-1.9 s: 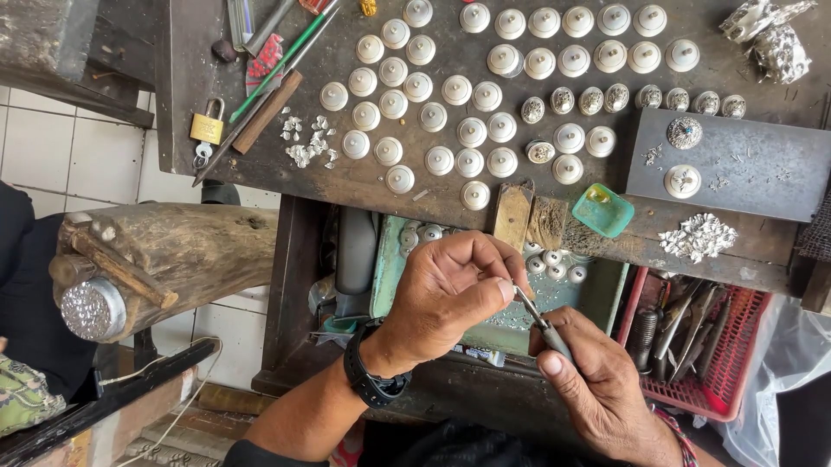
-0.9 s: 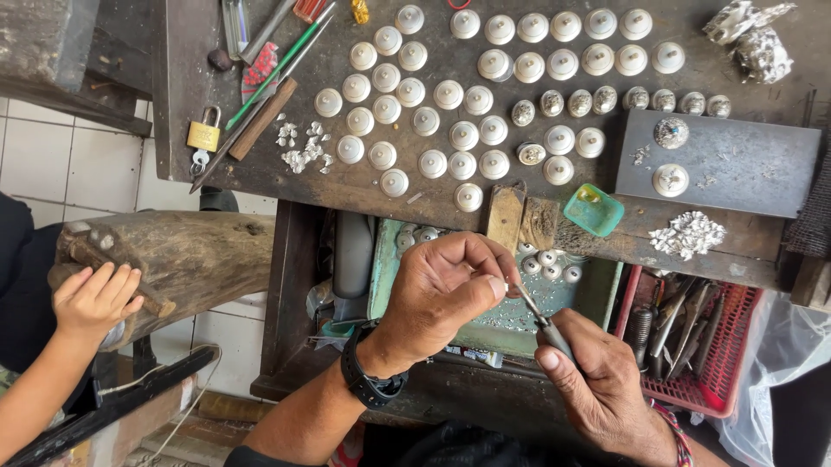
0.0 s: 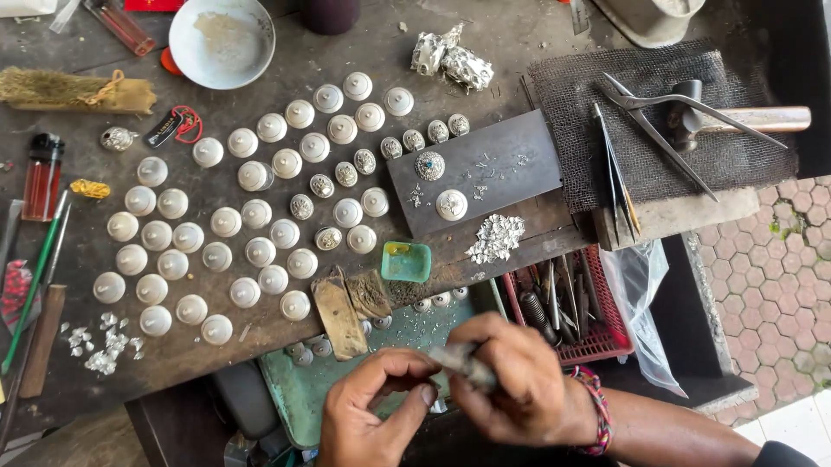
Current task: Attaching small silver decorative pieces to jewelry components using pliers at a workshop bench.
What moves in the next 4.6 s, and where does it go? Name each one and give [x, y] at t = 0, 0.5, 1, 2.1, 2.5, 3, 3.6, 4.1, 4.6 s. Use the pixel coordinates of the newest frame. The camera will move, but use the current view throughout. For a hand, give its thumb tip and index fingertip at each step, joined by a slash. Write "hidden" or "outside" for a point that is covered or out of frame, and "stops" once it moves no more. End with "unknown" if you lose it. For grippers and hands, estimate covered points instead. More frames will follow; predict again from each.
grey metal snip pliers: [465, 366] [556, 217] [570, 214] [480, 340] [450, 382] [447, 371] [441, 390] [434, 383] [434, 383]
left hand: [427, 385]/[430, 378] [433, 367]/[431, 355] [431, 367]/[434, 354] [298, 412]/[299, 397] [42, 418]/[43, 384] [47, 406]/[61, 373] [29, 405]/[39, 368] [48, 421]/[34, 385] [77, 409]/[83, 352]
right hand: [454, 366]/[481, 373] [521, 236]/[542, 268] [529, 232]/[551, 266] unknown

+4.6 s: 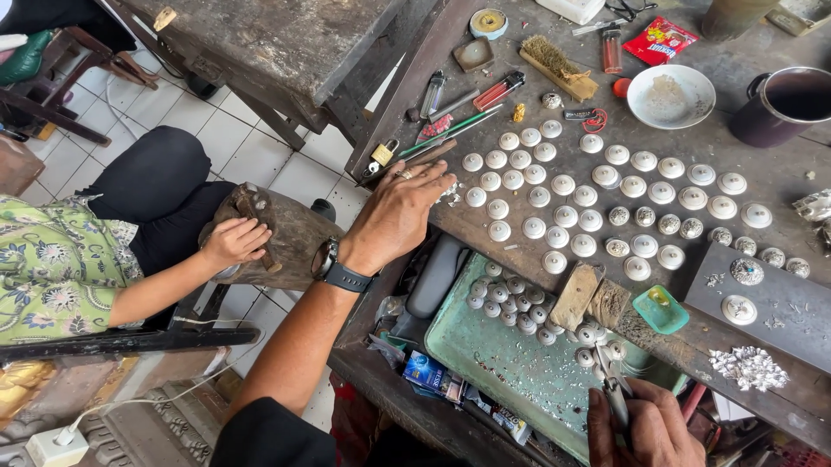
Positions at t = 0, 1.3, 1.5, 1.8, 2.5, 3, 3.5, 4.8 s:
left hand: [421, 198]/[452, 177] [525, 244]/[535, 243] [524, 248]/[544, 246] [519, 243]/[541, 241] [422, 187]/[431, 177] [442, 198]/[456, 174] [440, 189]/[459, 193] [523, 240]/[544, 244]

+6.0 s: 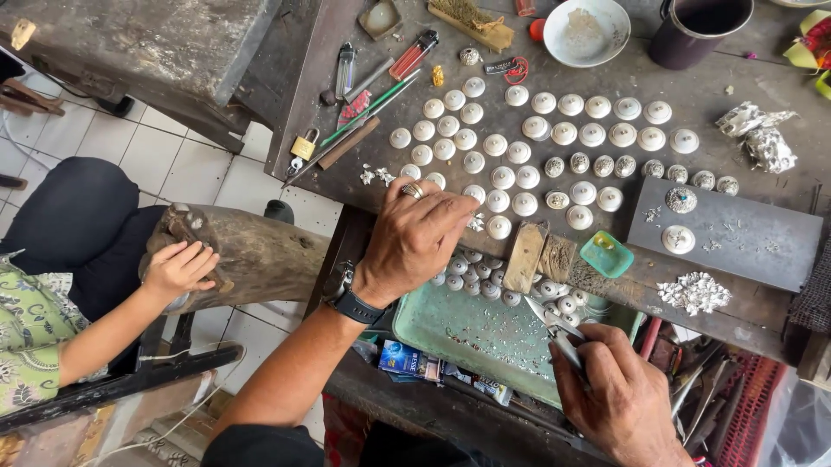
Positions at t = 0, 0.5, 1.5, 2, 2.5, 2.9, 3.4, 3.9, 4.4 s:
left hand: [463, 211]/[474, 207] [441, 203]/[457, 194] [363, 177]/[375, 161] [375, 186]/[391, 164] [368, 174]/[378, 192] [364, 175]/[379, 180] [450, 216]/[467, 216] [451, 212]/[473, 210] [456, 209]/[470, 209]

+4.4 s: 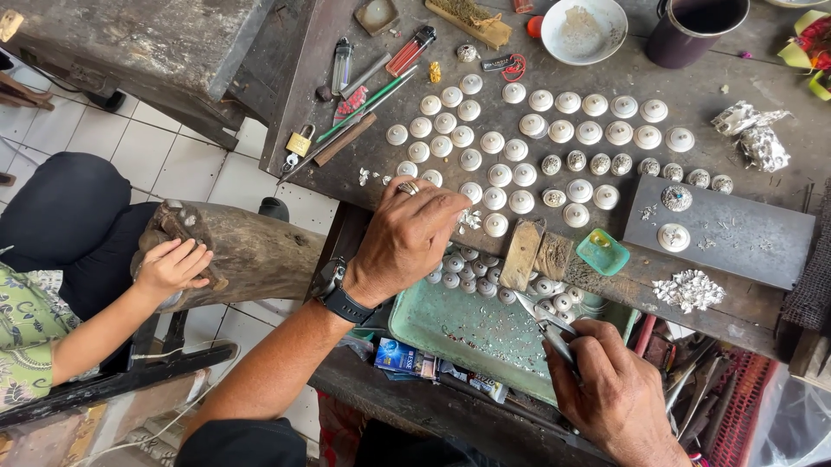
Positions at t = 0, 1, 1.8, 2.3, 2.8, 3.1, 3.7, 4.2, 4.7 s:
left hand: [453, 206]/[467, 206] [362, 180]/[374, 168] [386, 179]/[393, 171] [381, 188]/[387, 167] [377, 176]/[389, 179] [426, 198]/[432, 204] [418, 193]/[416, 190] [369, 189]/[374, 187] [383, 186]/[395, 176]

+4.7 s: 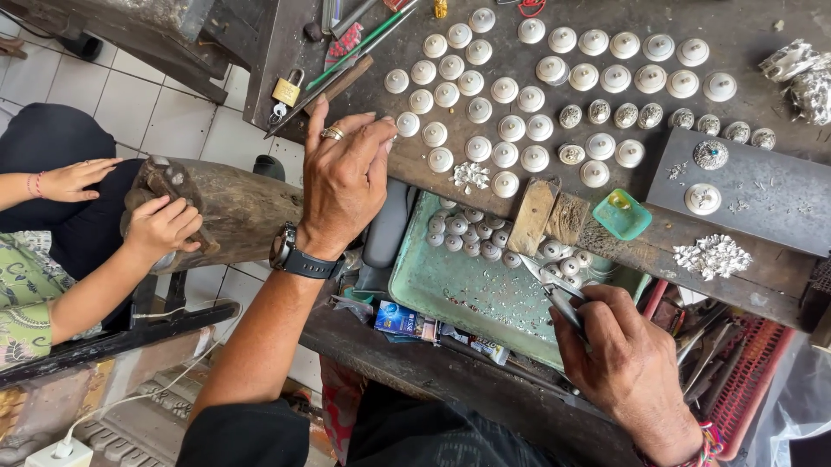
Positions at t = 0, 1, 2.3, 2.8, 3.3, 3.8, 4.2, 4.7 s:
left hand: [381, 139]/[394, 126] [388, 166]/[406, 157] [439, 175]/[443, 170] [452, 168]/[477, 166] [457, 178]/[460, 171] [463, 203]/[467, 199] [421, 190]/[426, 188] [382, 174]/[387, 180]

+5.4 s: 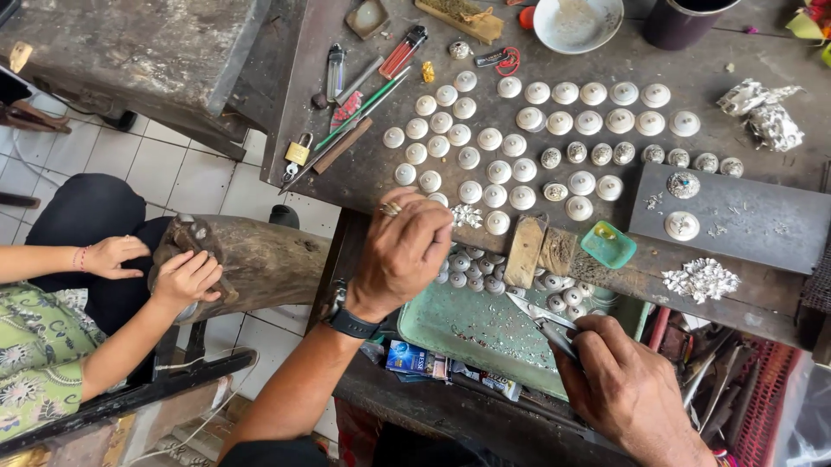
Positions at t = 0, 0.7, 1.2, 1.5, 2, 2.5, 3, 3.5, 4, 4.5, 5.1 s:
grey metal snip pliers: [548, 327] [625, 341] [644, 356] [633, 359] [649, 373] [640, 373] [545, 335] [535, 335] [535, 337] [541, 341] [620, 335]
tiny silver decorative piece: hidden [578, 291] [594, 346] [587, 345] [584, 347] [572, 348] [514, 290] [510, 293] [512, 294] [515, 295] hidden
left hand: [444, 219]/[448, 222] [568, 292]/[564, 288] [579, 345]/[570, 327] [580, 349]/[574, 329] [580, 349]/[583, 348] [564, 347]/[567, 348] [511, 292]/[503, 294] [506, 296]/[499, 297] [508, 297]/[499, 297] [510, 298]/[503, 296] [535, 337]/[529, 337]
right hand: [556, 350]/[579, 348] [594, 349]/[628, 372] [595, 351]/[624, 388] [593, 345]/[617, 379] [589, 345]/[612, 380] [584, 347]/[613, 372] [545, 365]/[527, 367] [534, 364]/[514, 360] [532, 364]/[517, 362] [533, 366]/[529, 372] [576, 340]/[598, 363]

